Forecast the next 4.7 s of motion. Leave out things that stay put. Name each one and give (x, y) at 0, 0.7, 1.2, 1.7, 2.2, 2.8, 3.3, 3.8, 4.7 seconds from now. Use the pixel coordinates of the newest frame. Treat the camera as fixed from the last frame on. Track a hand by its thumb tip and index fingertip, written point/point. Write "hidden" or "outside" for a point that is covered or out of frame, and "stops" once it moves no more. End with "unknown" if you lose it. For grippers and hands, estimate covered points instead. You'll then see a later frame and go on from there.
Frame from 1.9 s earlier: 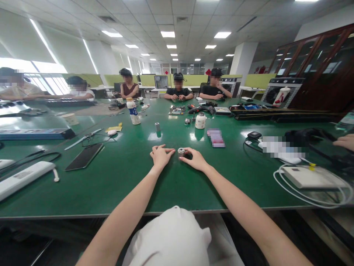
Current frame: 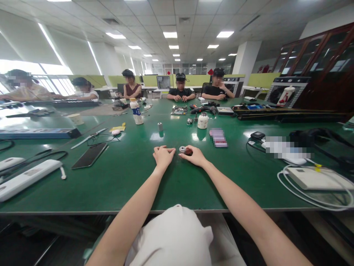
left hand: (175, 149)/(175, 148) (179, 145)/(181, 145) (182, 147)/(184, 146) (183, 148)/(185, 147) (175, 145)/(176, 145) (177, 146)/(177, 146) (182, 148)/(184, 147) (183, 147)/(183, 148) (180, 146)/(181, 145)

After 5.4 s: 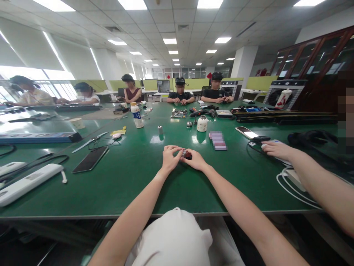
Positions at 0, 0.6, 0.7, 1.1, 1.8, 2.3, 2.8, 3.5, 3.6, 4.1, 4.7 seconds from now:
left hand: (182, 150)/(184, 150) (182, 150)/(181, 150) (182, 150)/(181, 150) (177, 153)/(177, 154) (180, 149)/(180, 149) (182, 150)/(183, 151) (182, 151)/(184, 149) (174, 153)/(173, 152) (174, 150)/(174, 148) (180, 149)/(182, 148) (174, 144)/(178, 147)

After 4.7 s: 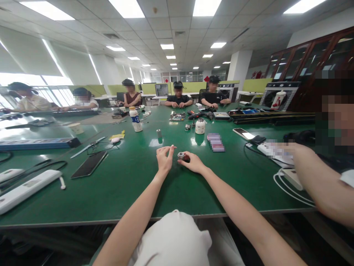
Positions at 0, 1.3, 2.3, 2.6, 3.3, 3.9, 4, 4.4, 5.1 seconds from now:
left hand: (173, 147)/(177, 149) (176, 159)/(175, 158) (173, 157)/(172, 157) (176, 149)/(176, 151) (182, 152)/(182, 154) (181, 155)/(183, 152) (183, 157)/(183, 152) (182, 160)/(182, 153) (184, 161)/(182, 152)
right hand: (178, 163)/(179, 156) (177, 163)/(179, 156) (177, 162)/(179, 156) (177, 162)/(179, 157) (178, 163)/(179, 158) (178, 163)/(179, 158) (180, 162)/(179, 156) (180, 155)/(178, 153) (189, 158)/(188, 155)

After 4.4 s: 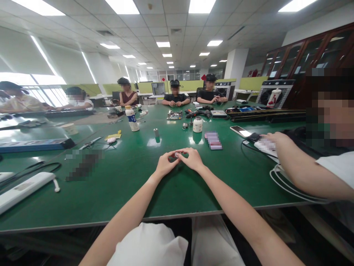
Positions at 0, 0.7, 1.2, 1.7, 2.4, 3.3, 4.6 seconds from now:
right hand: (178, 154)/(176, 153) (186, 157)/(186, 154) (181, 152)/(178, 150) (179, 153)/(177, 152) (181, 150)/(180, 146) (188, 159)/(186, 154) (182, 154)/(177, 152)

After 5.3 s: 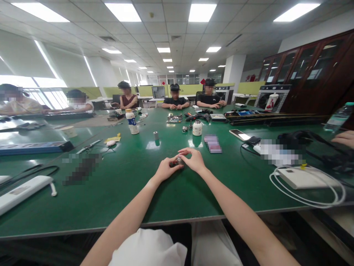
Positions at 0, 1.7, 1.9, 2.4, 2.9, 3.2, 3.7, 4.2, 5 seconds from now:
left hand: (182, 166)/(182, 157) (196, 190)/(193, 169) (178, 145)/(170, 130) (177, 155)/(180, 151) (181, 158)/(182, 156) (176, 153)/(177, 153) (174, 155)/(174, 154) (179, 157)/(180, 156) (180, 157)/(182, 155)
right hand: (181, 156)/(178, 153) (181, 153)/(178, 152) (181, 156)/(177, 155) (180, 155)/(178, 154) (180, 166)/(179, 157) (177, 167)/(179, 160) stops

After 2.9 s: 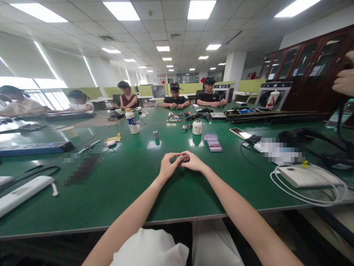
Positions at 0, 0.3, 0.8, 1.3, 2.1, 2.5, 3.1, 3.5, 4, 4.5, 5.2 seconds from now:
left hand: (181, 157)/(182, 155) (176, 152)/(177, 152) (174, 154)/(174, 153) (179, 156)/(180, 155) (180, 156)/(182, 154) (176, 154)/(181, 155) (177, 153)/(178, 152) (174, 160)/(174, 159) (180, 157)/(182, 155) stops

